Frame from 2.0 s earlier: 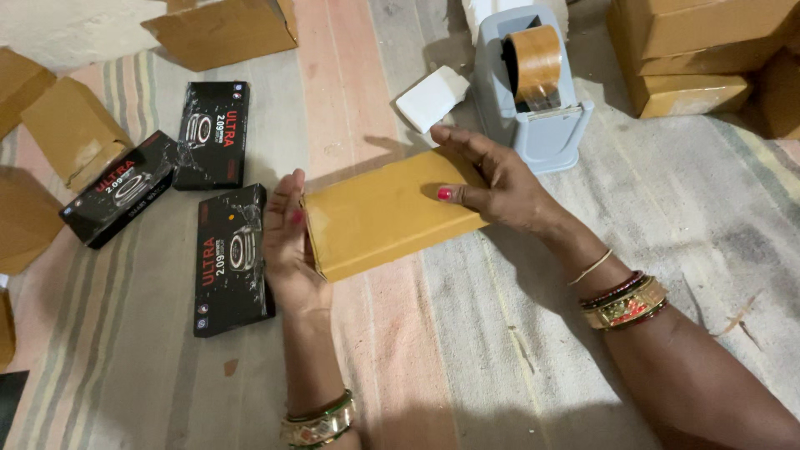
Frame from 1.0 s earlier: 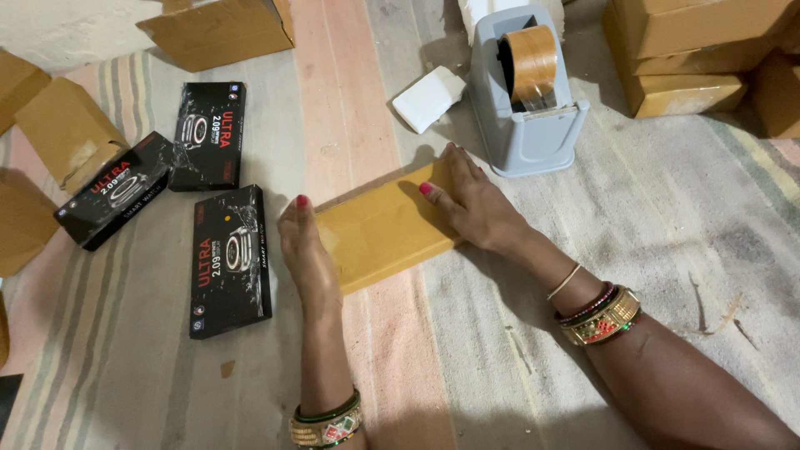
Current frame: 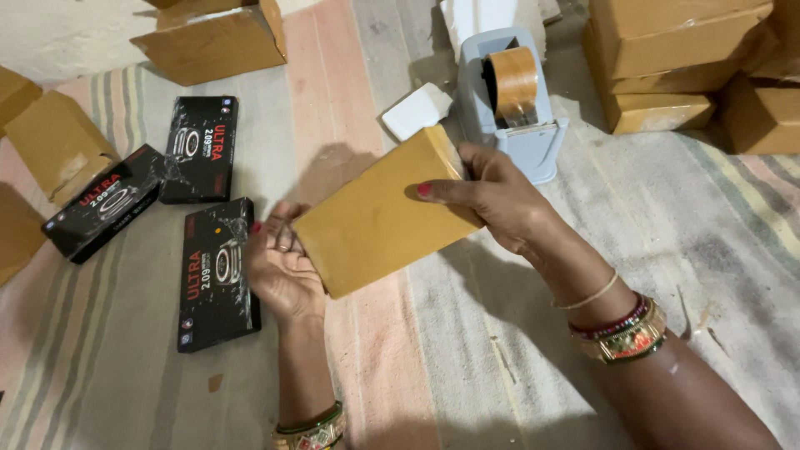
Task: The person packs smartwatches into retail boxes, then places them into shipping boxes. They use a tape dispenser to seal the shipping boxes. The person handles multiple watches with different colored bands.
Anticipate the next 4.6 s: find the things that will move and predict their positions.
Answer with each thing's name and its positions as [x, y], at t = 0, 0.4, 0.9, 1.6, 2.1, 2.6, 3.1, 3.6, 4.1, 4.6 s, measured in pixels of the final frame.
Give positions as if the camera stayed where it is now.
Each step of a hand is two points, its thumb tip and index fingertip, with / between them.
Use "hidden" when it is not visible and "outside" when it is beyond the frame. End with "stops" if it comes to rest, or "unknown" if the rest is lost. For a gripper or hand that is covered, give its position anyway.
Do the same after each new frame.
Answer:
flat brown cardboard box: [385, 212] outside hidden hidden hidden hidden hidden hidden hidden hidden
black ULTRA watch box lid: [218, 274] [218, 274] [218, 274] [319, 248] [364, 229] [361, 211] [371, 175] [391, 184] stops
white watch box tray: hidden hidden hidden hidden hidden [368, 233] [337, 230] [291, 237] [259, 248] [271, 246]
smartwatch body: hidden hidden hidden hidden hidden [332, 195] [330, 183] [358, 201] stops
long orange watch strap: hidden hidden hidden hidden hidden [393, 238] [378, 246] [360, 256] [360, 256] [392, 257]
orange watch strap with buckle: hidden hidden hidden hidden hidden hidden hidden [372, 288] [372, 288] [404, 262]
left hand: [256, 228]/[286, 209] [251, 235]/[274, 210] [272, 229]/[253, 218] [334, 254]/[282, 253] [344, 230]/[361, 222] [336, 224]/[356, 221] [349, 229]/[315, 201] [282, 238]/[284, 205] [222, 254]/[249, 205] [247, 251]/[265, 205]
right hand: [426, 188]/[425, 169] outside unknown

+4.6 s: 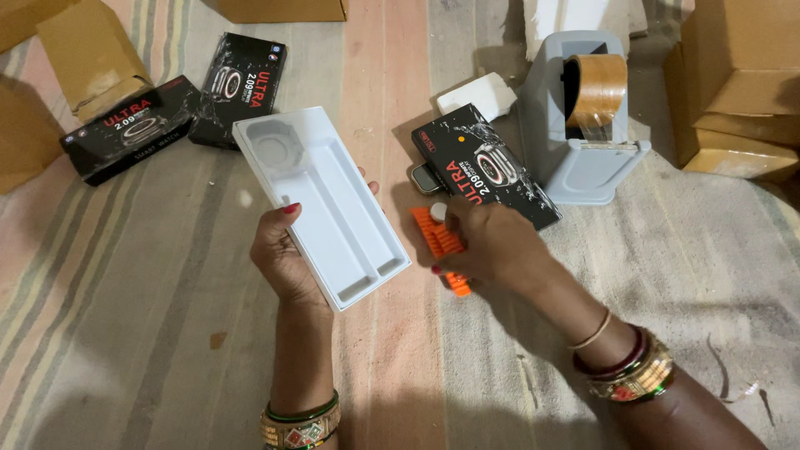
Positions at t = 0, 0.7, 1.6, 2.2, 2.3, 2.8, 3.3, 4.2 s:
white watch box tray: [321, 206] [340, 213] [362, 223] [375, 225] [381, 223] [396, 227] [399, 229] [375, 229]
long orange watch strap: [438, 247] [440, 255] [450, 168] [392, 208] [403, 219] [427, 242] [417, 216] [390, 214]
orange watch strap with buckle: [450, 256] [477, 190] [485, 194] [429, 228] [440, 214] [420, 203] [438, 247] [414, 245]
left hand: [300, 206]/[322, 161] [312, 211]/[332, 168] [319, 200]/[353, 176] [324, 195]/[358, 174] [328, 196]/[363, 175] [351, 198]/[378, 184] [347, 201]/[373, 187] [319, 199]/[350, 178]
right hand: [440, 264]/[451, 223] [477, 185]/[464, 174] [469, 213]/[489, 212] [413, 245]/[413, 217] [420, 231]/[422, 201] [432, 222]/[431, 192] [436, 221]/[435, 208] [460, 230]/[479, 236]

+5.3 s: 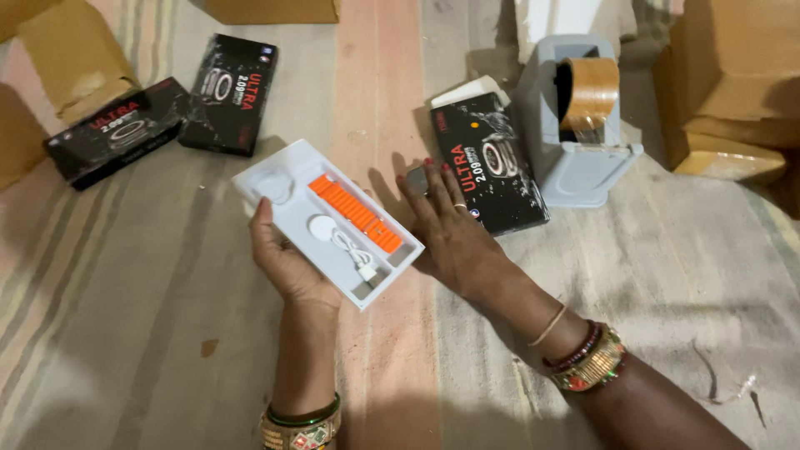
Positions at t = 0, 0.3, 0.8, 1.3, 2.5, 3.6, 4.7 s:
black ULTRA watch box lid: [490, 164] [486, 146] stops
white watch box tray: [329, 222] [344, 221] [364, 225] [370, 228] [409, 253] [416, 272] [394, 252]
smartwatch body: [418, 180] [419, 178] [470, 150] [516, 158] [502, 155] [413, 190] [366, 182]
long orange watch strap: [345, 205] [361, 204] [383, 211] [389, 214] [429, 245] [446, 276] [414, 241]
orange watch strap with buckle: [379, 233] [390, 236] [407, 245] [411, 249] [436, 289] [443, 318] [424, 283]
white charging cable: [344, 245] [357, 250] [372, 253] [377, 258] [401, 285] [405, 301] [388, 281]
left hand: [259, 203]/[292, 171] [275, 195]/[308, 172] [300, 191]/[338, 170] [311, 193]/[345, 173] [368, 195]/[406, 193] [381, 195]/[431, 220] [338, 191]/[382, 184]
right hand: [415, 239]/[409, 180] [407, 203]/[398, 172] [507, 110]/[452, 123] [566, 103]/[484, 131] [533, 92]/[464, 111] [404, 213]/[424, 179] [464, 152]/[463, 145]

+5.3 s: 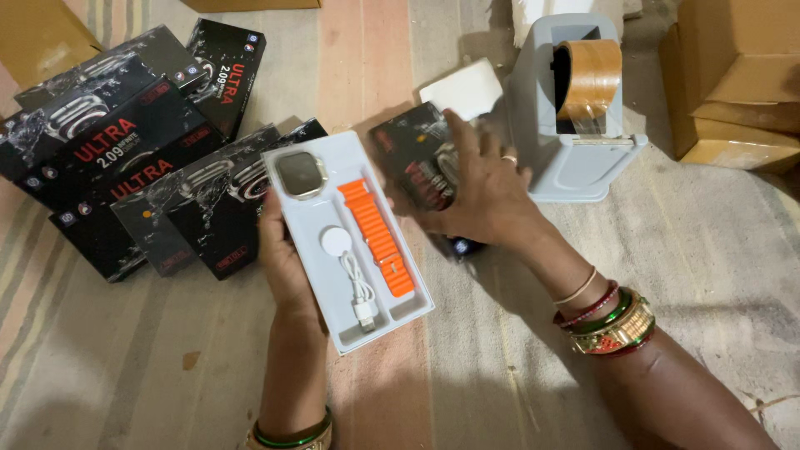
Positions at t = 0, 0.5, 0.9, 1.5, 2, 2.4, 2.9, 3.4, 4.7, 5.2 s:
black ULTRA watch box lid: [435, 175] [488, 91] [365, 198] [347, 226] [409, 238] [449, 191] [469, 153] [487, 133] [750, 48] [660, 226]
white watch box tray: [349, 240] [319, 224] [334, 244] hidden hidden hidden hidden hidden hidden hidden
smartwatch body: [300, 174] [251, 181] [280, 178] hidden hidden hidden hidden hidden hidden hidden
long orange watch strap: [370, 225] [340, 203] hidden hidden hidden hidden hidden hidden hidden hidden
orange watch strap with buckle: [391, 267] [376, 234] hidden hidden hidden hidden hidden hidden hidden hidden
white charging cable: [351, 274] [337, 254] [361, 263] hidden hidden hidden hidden hidden hidden hidden
brown shipping box with flaps: [252, 5] [252, 5] [252, 5] [252, 5] [252, 5] [252, 5] outside outside [501, 302] [514, 279]
small white foam piece: [461, 90] [374, 81] [365, 104] stops
left hand: [267, 193]/[331, 169] [225, 205]/[291, 153] [249, 204]/[300, 160] [275, 201]/[325, 167] [340, 196]/[374, 188] [382, 201]/[376, 192] outside outside [389, 265]/[385, 253] [410, 235]/[416, 216]
right hand: [422, 231]/[448, 116] [468, 126]/[496, 58] [392, 267]/[386, 160] [358, 319]/[361, 186] [399, 207]/[410, 162] [447, 160]/[454, 134] [461, 144]/[470, 117] [466, 140]/[473, 107] [580, 127]/[594, 66] [549, 186]/[530, 141]

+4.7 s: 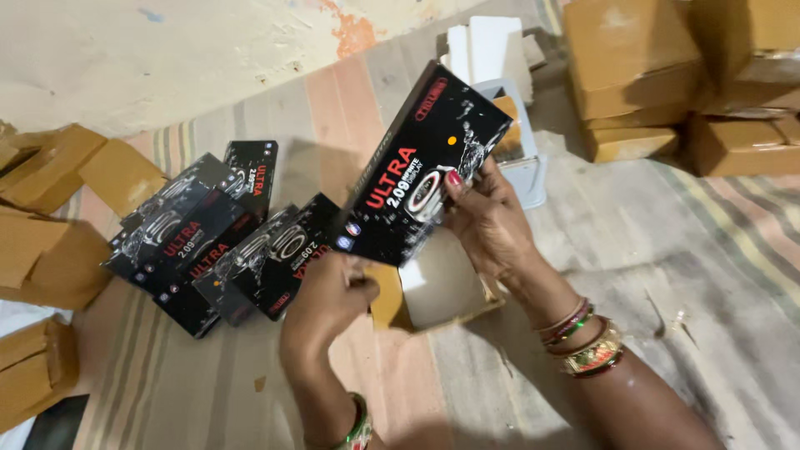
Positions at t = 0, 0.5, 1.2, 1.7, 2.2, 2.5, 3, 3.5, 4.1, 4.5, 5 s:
black ULTRA watch box lid: [422, 169] [441, 235] [438, 257] [432, 257] [432, 263] [433, 273] [418, 283] [420, 265] hidden hidden hidden
brown shipping box with flaps: [431, 281] [439, 268] [443, 264] [434, 255] [437, 255] [432, 254] [412, 266] [417, 268] [413, 268] [417, 267] [417, 252]
left hand: [375, 281]/[372, 275] [387, 259]/[389, 247] [383, 253]/[366, 198] [388, 252]/[364, 193] [384, 234]/[363, 199] [365, 235]/[360, 195] [354, 277]/[347, 256] [400, 250]/[378, 196] [391, 244]/[362, 196] [386, 252]/[359, 234] [389, 256]/[355, 227]
right hand: [451, 176]/[452, 142] [450, 210]/[439, 185] [445, 233]/[456, 174] [435, 252]/[429, 203] [431, 245]/[426, 186] [419, 250]/[427, 190] [471, 341]/[442, 269] [441, 280]/[418, 208] [422, 345]/[418, 259] [438, 345]/[408, 258] [466, 282]/[441, 219]

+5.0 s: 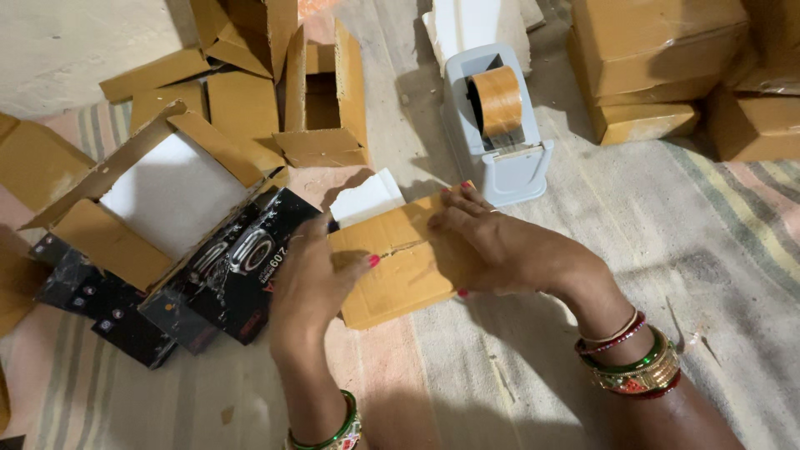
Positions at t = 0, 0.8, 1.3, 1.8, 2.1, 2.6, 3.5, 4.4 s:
brown shipping box with flaps: [402, 260] [423, 252] [421, 249] [421, 251] [419, 251] [415, 247] [418, 244] [401, 248]
grey tape dispenser: [496, 125] [496, 125] [501, 113] [505, 108] [501, 110] [507, 116] stops
left hand: [372, 257]/[333, 223] [391, 255]/[377, 229] [450, 275]/[408, 271] [468, 291]/[419, 265] [465, 296]/[426, 265] [464, 290]/[423, 259] [464, 288]/[426, 260] [443, 287]/[392, 223]
right hand: [459, 285]/[430, 214] [468, 221]/[478, 194] [472, 186]/[563, 107] [514, 157]/[573, 93] [530, 117]/[554, 111] [586, 111]/[577, 112] [563, 152]/[572, 151] [421, 255]/[431, 244]

